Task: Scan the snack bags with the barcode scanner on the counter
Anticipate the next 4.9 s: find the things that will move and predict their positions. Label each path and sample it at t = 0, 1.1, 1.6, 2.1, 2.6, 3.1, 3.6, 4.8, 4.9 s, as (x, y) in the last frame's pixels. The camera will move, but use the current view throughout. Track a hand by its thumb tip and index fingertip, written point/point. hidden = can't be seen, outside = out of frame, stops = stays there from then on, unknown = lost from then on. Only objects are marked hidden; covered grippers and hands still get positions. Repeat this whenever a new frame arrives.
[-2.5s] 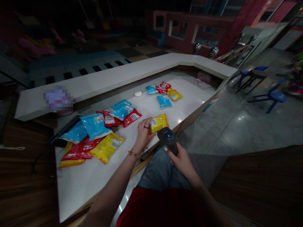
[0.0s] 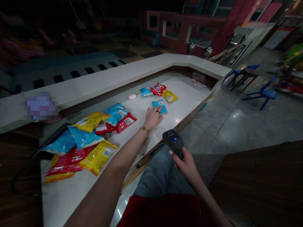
blue snack bag: (160, 107) (153, 126) (154, 126) (154, 125) (121, 137) stops
yellow snack bag: (169, 96) (169, 96) (169, 96) (169, 96) (169, 96) (170, 95) (172, 103) (163, 123) (162, 123)
left hand: (162, 116)/(162, 107) (154, 136)/(152, 123) (153, 136)/(153, 123) (154, 135)/(153, 123) (123, 144)/(122, 135) (169, 107)/(169, 97) (172, 112)/(171, 103) (159, 132)/(161, 122) (159, 132)/(161, 122)
right hand: (170, 152)/(172, 151) (168, 156)/(168, 154) (167, 155)/(168, 153) (168, 154)/(169, 154) (167, 154)/(168, 151) (175, 148)/(175, 147) (175, 146)/(175, 144) (174, 149)/(174, 148) (175, 149)/(175, 147)

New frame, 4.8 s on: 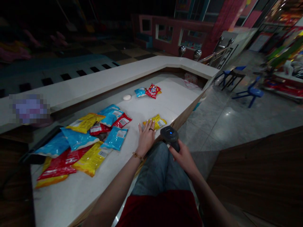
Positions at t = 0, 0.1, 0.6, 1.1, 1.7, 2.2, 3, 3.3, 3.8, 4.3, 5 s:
black barcode scanner: (170, 136) (170, 136) (171, 136) (174, 137) (170, 138) (170, 137) (170, 134) (172, 137) (177, 139) (177, 139) (170, 137)
yellow snack bag: (157, 122) (157, 122) (157, 122) (154, 125) (105, 135) stops
red snack bag: (153, 91) (153, 91) (153, 91) (153, 91) (153, 91) (153, 91) (161, 100) (161, 102) (157, 121) stops
left hand: (154, 131)/(155, 121) (154, 131)/(155, 121) (154, 131)/(155, 122) (150, 132)/(151, 123) (115, 141)/(113, 132) (153, 106)/(149, 97) (161, 104)/(157, 98) (158, 107)/(158, 99) (157, 130)/(157, 119) (161, 132)/(160, 122) (156, 130)/(153, 119)
right hand: (168, 146)/(169, 145) (169, 146)/(169, 144) (170, 146)/(170, 145) (170, 147)/(172, 148) (167, 148)/(170, 149) (167, 144)/(168, 145) (168, 143)/(169, 143) (170, 146)/(170, 146) (173, 149)/(175, 150) (173, 150)/(175, 151) (168, 147)/(169, 147)

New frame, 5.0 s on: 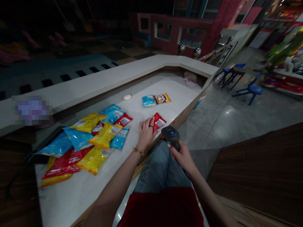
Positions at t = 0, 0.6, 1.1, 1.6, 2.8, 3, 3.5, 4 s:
red snack bag: (158, 122) (154, 122) (87, 131) (84, 133) stops
blue snack bag: (149, 100) (149, 100) (149, 100) (149, 100) (149, 119) (151, 125) stops
left hand: (157, 129)/(154, 118) (154, 128)/(152, 119) (96, 134)/(85, 124) (116, 125)/(104, 113) (156, 132)/(154, 121) (151, 133)/(154, 128) (152, 133)/(150, 122) (151, 134)/(150, 122)

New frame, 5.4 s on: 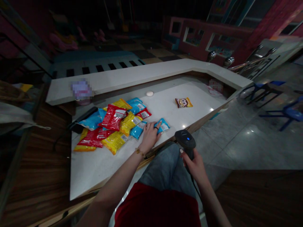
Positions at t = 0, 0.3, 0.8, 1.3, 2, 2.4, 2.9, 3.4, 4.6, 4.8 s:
black barcode scanner: (186, 141) (185, 142) (183, 142) (184, 141) (188, 137) (189, 137) (190, 139) (189, 140) (179, 137) (179, 138)
blue snack bag: (162, 126) (133, 130) (97, 135) (90, 128) (92, 126) stops
yellow snack bag with cartoon face: (184, 102) (184, 102) (184, 102) (184, 102) (184, 102) (184, 102) (172, 120) (171, 125) stops
left hand: (160, 133)/(161, 123) (132, 138)/(129, 126) (127, 138)/(117, 126) (120, 128)/(110, 115) (170, 116)/(169, 104) (184, 111)/(183, 102) (167, 128)/(171, 122) (163, 117)/(163, 114) (164, 130)/(164, 117) (164, 130)/(164, 117)
right hand: (180, 149)/(182, 153) (179, 150)/(182, 154) (177, 150)/(180, 154) (179, 149)/(182, 153) (183, 144)/(184, 148) (185, 144)/(186, 147) (184, 147)/(186, 150) (184, 149)/(185, 151) (177, 148)/(177, 146) (177, 148)/(177, 147)

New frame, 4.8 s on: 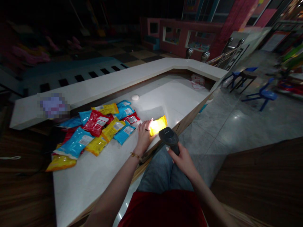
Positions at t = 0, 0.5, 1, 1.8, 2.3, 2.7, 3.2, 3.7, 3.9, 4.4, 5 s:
black barcode scanner: (169, 138) (170, 139) (168, 146) (167, 168) (160, 169) (166, 166) (155, 159) (151, 156) (153, 156) (163, 155) (163, 156)
yellow snack bag with cartoon face: (158, 125) (158, 125) (103, 131) (99, 142) (103, 136) (112, 138) (141, 137) (140, 138) (140, 139) (157, 129) (161, 123)
left hand: (155, 132)/(152, 120) (154, 133)/(153, 121) (110, 140)/(96, 132) (120, 158)/(124, 157) (107, 145)/(89, 134) (117, 146)/(103, 137) (141, 144)/(135, 129) (140, 144)/(136, 130) (140, 144)/(137, 130) (156, 135)/(155, 123) (153, 135)/(151, 124)
right hand: (168, 149)/(169, 147) (169, 150)/(170, 149) (166, 158)/(170, 159) (163, 182)/(164, 178) (157, 183)/(160, 181) (160, 179)/(164, 180) (152, 170)/(153, 166) (149, 169)/(150, 165) (150, 168)/(150, 163) (159, 167)/(160, 165) (158, 167)/(161, 168)

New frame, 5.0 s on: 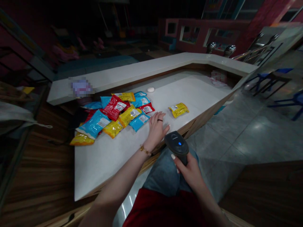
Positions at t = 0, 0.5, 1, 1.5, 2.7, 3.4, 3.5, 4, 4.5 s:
yellow snack bag: (130, 115) (132, 114) (133, 113) (159, 127) (158, 129) (172, 121) (174, 116) (177, 108) (174, 109)
left hand: (166, 125)/(165, 114) (133, 118)/(128, 107) (133, 116)/(129, 107) (158, 132)/(158, 121) (154, 133)/(155, 122) (167, 126)/(170, 116) (170, 121)/(173, 112) (172, 116)/(172, 105) (143, 125)/(138, 114)

